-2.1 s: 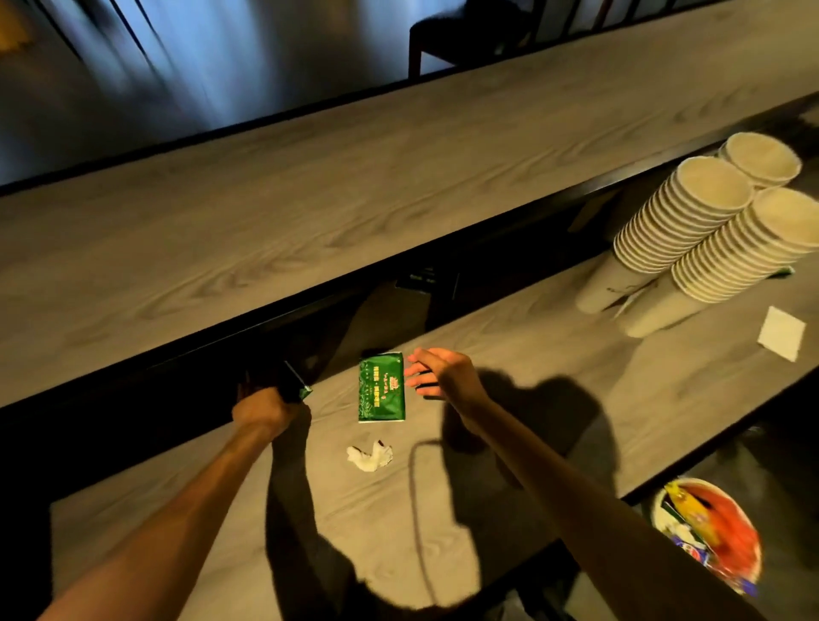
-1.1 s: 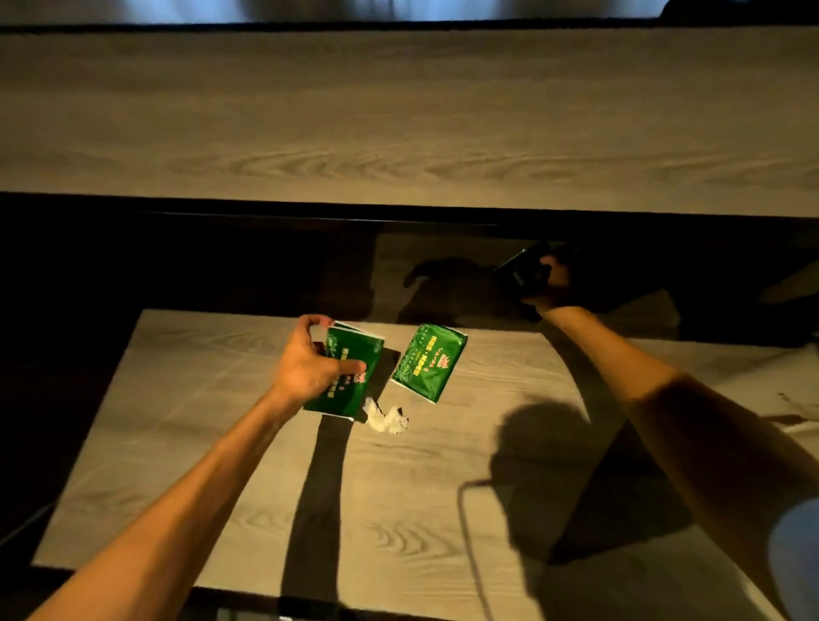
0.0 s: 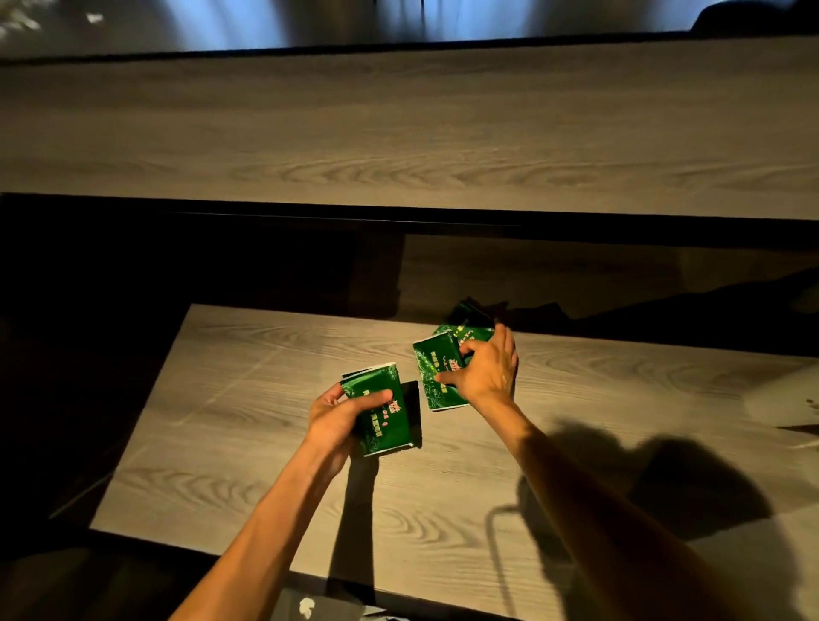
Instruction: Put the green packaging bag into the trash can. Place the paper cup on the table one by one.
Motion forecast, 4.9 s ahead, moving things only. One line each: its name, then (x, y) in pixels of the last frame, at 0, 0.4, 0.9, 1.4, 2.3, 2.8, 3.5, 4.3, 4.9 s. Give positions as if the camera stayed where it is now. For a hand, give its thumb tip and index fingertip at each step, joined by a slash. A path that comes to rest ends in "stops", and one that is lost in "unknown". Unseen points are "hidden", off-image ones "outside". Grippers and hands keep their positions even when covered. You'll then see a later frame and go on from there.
green packaging bag: (379, 410) (402, 399) (512, 431) outside outside outside outside stops
green packaging bag: (440, 371) (451, 402) (556, 461) hidden hidden hidden hidden hidden hidden
green packaging bag: (470, 335) (445, 350) hidden hidden hidden hidden hidden hidden hidden
left hand: (393, 402)/(378, 389) (413, 388)/(399, 371) (541, 436)/(526, 396) outside outside outside outside outside outside
right hand: (436, 377)/(457, 356) (444, 383)/(447, 354) (537, 436)/(534, 405) outside outside outside outside outside outside

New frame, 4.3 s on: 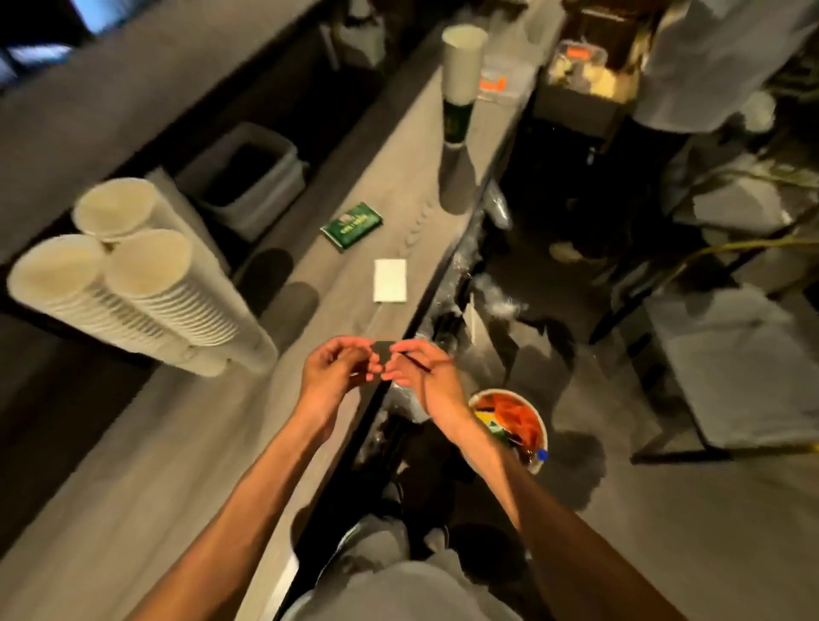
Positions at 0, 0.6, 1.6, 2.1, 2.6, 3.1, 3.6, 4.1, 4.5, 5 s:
stack of paper cups: (189, 301) (189, 301) (198, 388) outside outside hidden hidden hidden hidden hidden
left hand: (366, 356)/(373, 350) (220, 374)/(200, 359) (197, 381)/(114, 387) outside unknown
right hand: (396, 368)/(393, 359) (234, 364)/(266, 316) (209, 414)/(217, 393) outside unknown

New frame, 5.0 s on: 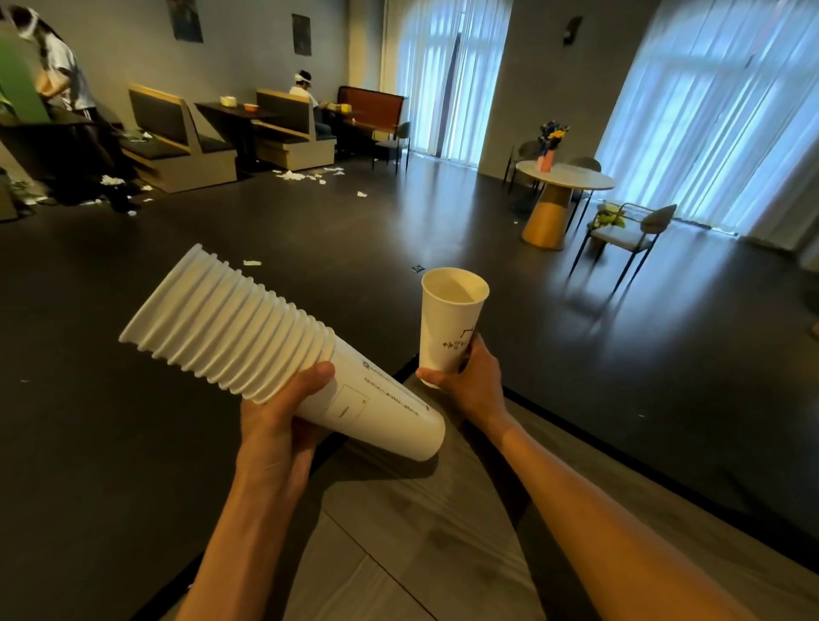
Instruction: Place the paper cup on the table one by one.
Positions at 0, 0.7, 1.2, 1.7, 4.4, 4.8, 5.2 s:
stack of paper cups: (284, 359) (383, 393) (349, 354) (178, 331) hidden hidden hidden
white paper cup: hidden hidden hidden (444, 386) (409, 370) stops
left hand: (333, 376)/(297, 329) (412, 401)/(370, 352) (407, 399)/(364, 328) (180, 321)/(192, 297) unknown
right hand: (421, 373)/(455, 332) (473, 405)/(453, 419) (430, 475)/(448, 392) (418, 442)/(449, 375) unknown

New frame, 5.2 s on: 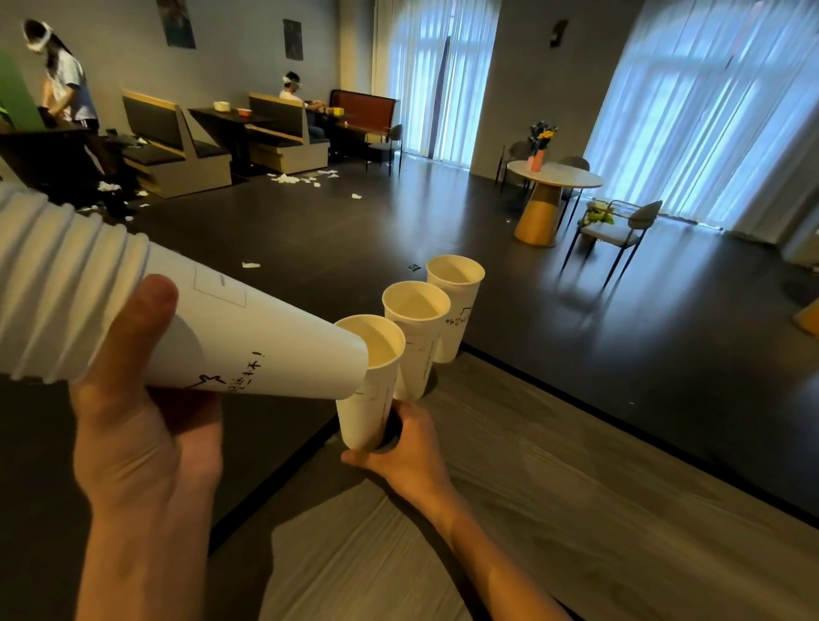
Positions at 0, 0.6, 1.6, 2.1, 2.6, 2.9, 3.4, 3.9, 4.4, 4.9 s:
stack of paper cups: hidden (456, 377) (318, 252) (308, 273) (300, 288) (295, 292) (431, 359) (333, 333) (221, 271) (302, 330)
white paper cup: hidden hidden (546, 397) (532, 351) (504, 329) (505, 325) (523, 314) stops
white paper cup: hidden hidden hidden hidden hidden hidden hidden (555, 484) (514, 381) (515, 373)

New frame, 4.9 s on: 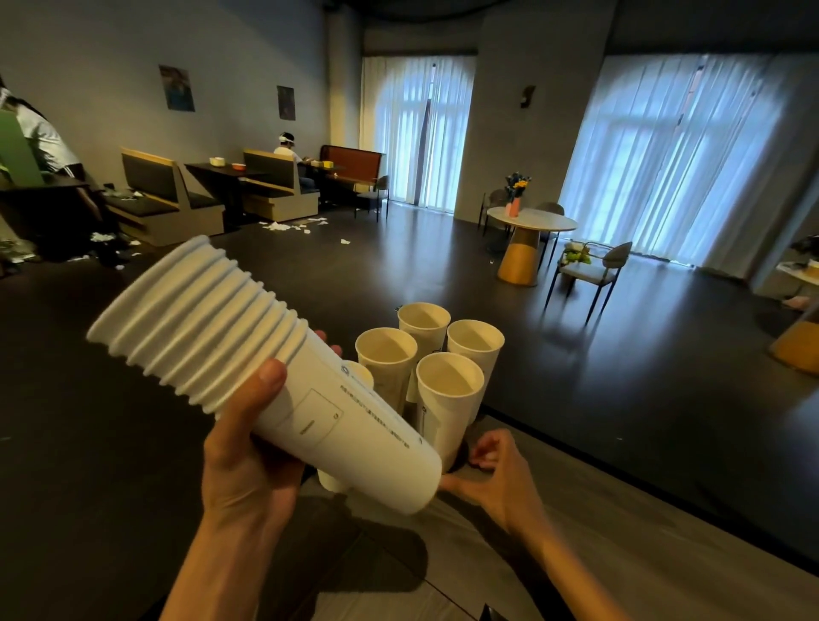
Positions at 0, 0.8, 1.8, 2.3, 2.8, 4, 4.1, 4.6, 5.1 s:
stack of paper cups: (269, 378) (324, 445) (264, 379) (565, 487) (569, 358) (431, 308) (465, 329) (593, 473) (458, 336)
white paper cup: hidden hidden hidden hidden (774, 573) (561, 395) (570, 387) stops
left hand: (299, 393)/(288, 329) (370, 514)/(328, 388) (277, 392)/(263, 303) (675, 522)/(575, 399) (655, 392)/(550, 297) (467, 303)/(397, 255) (497, 321)/(430, 272) (677, 462)/(608, 380) (501, 336)/(423, 264)
right hand: (438, 483)/(469, 444) (375, 570)/(387, 467) (386, 539)/(424, 450) (568, 550)/(543, 506) (555, 529)/(595, 463) (522, 458)/(560, 410) (548, 476)/(566, 440) (604, 573)/(546, 478) (498, 531)/(530, 457)

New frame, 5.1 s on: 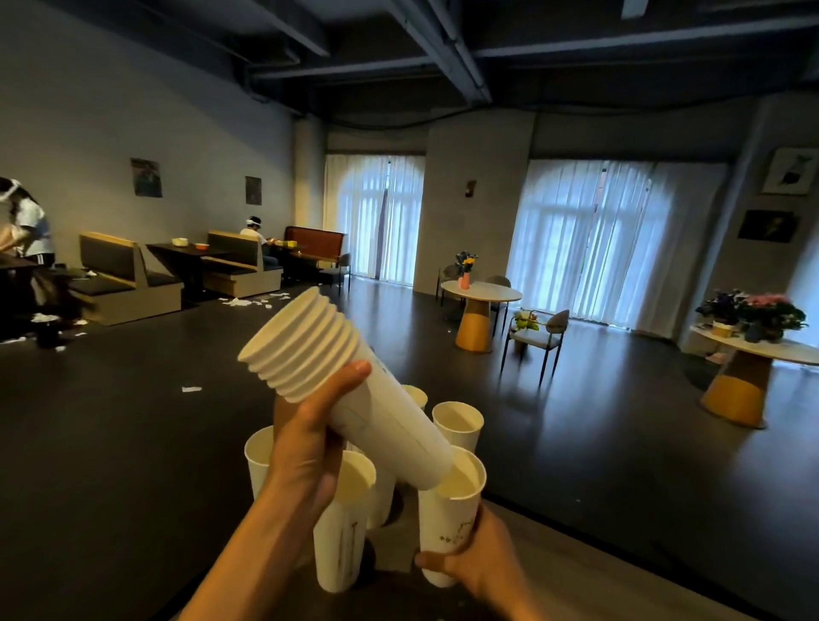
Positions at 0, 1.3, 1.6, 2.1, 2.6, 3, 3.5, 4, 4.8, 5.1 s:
stack of paper cups: (352, 391) (472, 470) (446, 485) (366, 407) (329, 381) (486, 435) (598, 433) (470, 364) (573, 464) (568, 486)
white paper cup: (448, 513) (452, 496) stops
white paper cup: hidden hidden hidden hidden hidden hidden (591, 521) (516, 486) (528, 514) hidden
left hand: (369, 387)/(335, 343) (478, 437)/(475, 401) (489, 498)/(455, 415) (397, 406)/(370, 357) (332, 351)/(313, 309) (512, 408)/(488, 358) (651, 456)/(591, 396) (494, 341)/(443, 302) (591, 422)/(567, 385) (633, 461)/(564, 396)
right hand: (411, 561)/(443, 497) (494, 551)/(479, 498) (427, 592)/(433, 514) (372, 607)/(421, 544) (361, 618)/(405, 551) (523, 560)/(518, 551) (584, 583)/(591, 509) (497, 519)/(519, 473) (594, 483)/(560, 497) (549, 558)/(540, 491)

